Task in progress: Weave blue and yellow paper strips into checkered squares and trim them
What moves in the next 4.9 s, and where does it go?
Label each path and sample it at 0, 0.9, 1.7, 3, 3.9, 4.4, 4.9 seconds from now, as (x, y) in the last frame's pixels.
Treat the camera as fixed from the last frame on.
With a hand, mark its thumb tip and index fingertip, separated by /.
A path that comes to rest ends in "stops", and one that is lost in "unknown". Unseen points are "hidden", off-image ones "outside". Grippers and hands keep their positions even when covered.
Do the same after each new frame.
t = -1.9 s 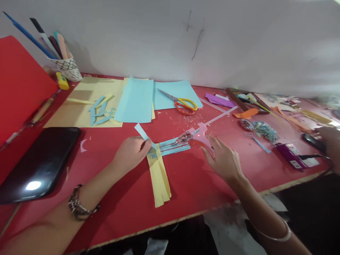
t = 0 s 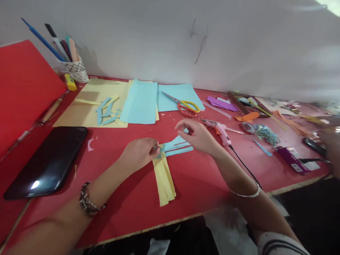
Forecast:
woven blue and yellow paper strips: (162, 156) (162, 156) (162, 156) (162, 159) (172, 119) (158, 150) (160, 152)
left hand: (156, 148)/(154, 151) (157, 149)/(154, 151) (156, 149)/(154, 151) (162, 153)/(160, 147) (159, 123)/(159, 129) (145, 146)/(150, 147) (165, 144)/(159, 146)
right hand: (179, 133)/(176, 132) (187, 143)/(185, 146) (190, 143)/(188, 144) (194, 133)/(190, 135) (215, 125)/(210, 126) (211, 126)/(207, 129) (220, 139)/(220, 137)

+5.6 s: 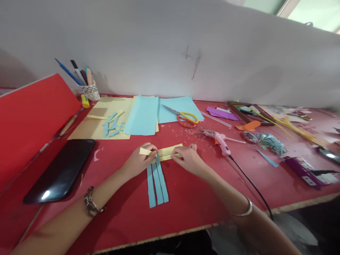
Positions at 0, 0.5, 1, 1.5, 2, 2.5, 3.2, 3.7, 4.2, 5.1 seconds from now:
pink hot glue gun: (219, 138) (219, 138) (219, 138) (219, 138) (218, 137) (196, 132) (181, 142) (181, 141) (191, 140) (208, 140)
left hand: (156, 149)/(156, 155) (157, 150)/(157, 155) (155, 150)/(157, 155) (153, 150)/(155, 153) (147, 146)/(150, 153) stops
right hand: (171, 155)/(173, 159) (178, 154)/(181, 158) (179, 152)/(182, 157) (210, 137)/(207, 139) (221, 147)/(218, 146) (190, 146)/(197, 141) (182, 153)/(183, 146) (187, 152)/(185, 145) (195, 151)/(194, 145) (211, 152)/(210, 146)

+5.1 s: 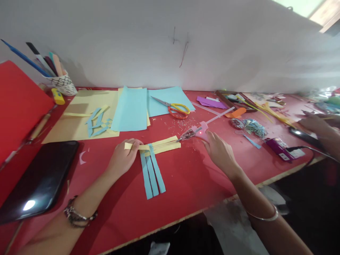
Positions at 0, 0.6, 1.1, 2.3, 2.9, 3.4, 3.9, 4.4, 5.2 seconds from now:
pink hot glue gun: (201, 130) (211, 129) stops
woven blue and yellow paper strips: (152, 154) (152, 154) (151, 162) (152, 155) stops
left hand: (138, 140)/(142, 147) (139, 141)/(142, 148) (147, 152)/(143, 152) (147, 152)/(145, 149) (147, 151)/(145, 149) (147, 151)/(145, 150) (147, 150)/(144, 149) (147, 151)/(144, 149) (147, 154)/(151, 148)
right hand: (204, 141)/(203, 136) (210, 133)/(215, 132) (134, 149)/(135, 143) (178, 137)/(175, 137) (178, 141)/(177, 137) (179, 141)/(175, 137) (179, 142)/(175, 141) stops

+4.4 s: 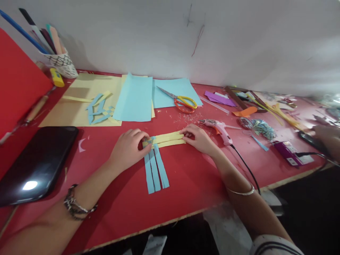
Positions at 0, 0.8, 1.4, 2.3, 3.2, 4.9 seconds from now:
left hand: (150, 143)/(147, 142) (150, 147)/(154, 142) (149, 142)/(154, 140) (145, 144)/(154, 143) (145, 140)/(151, 141) (133, 141)/(139, 133)
right hand: (184, 137)/(181, 137) (185, 137)/(180, 138) (185, 137)/(181, 138) (185, 137)/(181, 138) (166, 152)/(167, 144) unknown

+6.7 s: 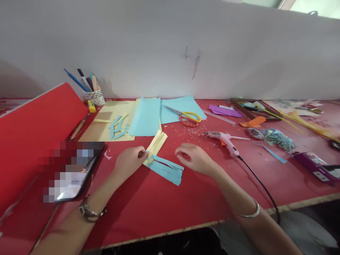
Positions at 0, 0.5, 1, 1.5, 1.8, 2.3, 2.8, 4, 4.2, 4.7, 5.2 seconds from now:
woven blue and yellow paper strips: (155, 159) (155, 162) (161, 159) (162, 157) (161, 158) (166, 161) (164, 162) (163, 163) stops
left hand: (148, 151)/(141, 158) (148, 153)/(139, 164) (151, 156)/(144, 166) (153, 157)/(147, 164) (151, 158)/(145, 165) (162, 166)/(167, 160) (162, 161)/(163, 163) (155, 163)/(161, 158) (157, 163)/(164, 158) (157, 153)/(156, 161) (153, 148)/(157, 156)
right hand: (179, 156)/(176, 158) (173, 170)/(171, 167) (180, 155)/(182, 159) (183, 151)/(187, 156) (183, 151)/(185, 156) (176, 155)/(182, 164) (177, 157)/(180, 161) (185, 150)/(186, 152) (183, 152)/(183, 153) (189, 158)/(182, 156) (224, 143)/(217, 146)

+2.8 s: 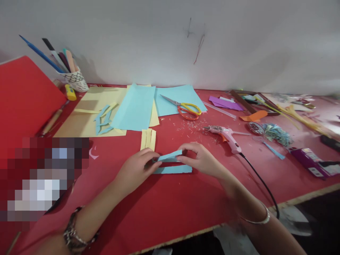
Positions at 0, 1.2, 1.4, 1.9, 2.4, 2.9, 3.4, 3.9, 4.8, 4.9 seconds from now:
pink hot glue gun: (227, 135) (227, 135) (227, 135) (227, 135) (227, 135) (227, 135) (228, 125) (191, 143) stops
woven blue and yellow paper strips: (161, 160) (158, 162) (159, 161) (157, 164) (157, 162) (149, 164) (159, 160) stops
left hand: (159, 161)/(159, 162) (150, 163)/(157, 156) (153, 163)/(161, 156) (152, 153)/(152, 162) (148, 147)/(152, 155) (139, 145)/(143, 142) (146, 149)/(146, 161) (144, 151)/(144, 159) (144, 151)/(145, 157) (145, 151)/(146, 158)
right hand: (177, 157)/(180, 161) (186, 148)/(187, 150) (183, 151)/(184, 152) (189, 157)/(181, 155) (230, 141)/(221, 144) (228, 144)/(229, 141) (225, 141)/(225, 140) (189, 157)/(194, 145) (192, 156)/(193, 146) (193, 156)/(194, 146)

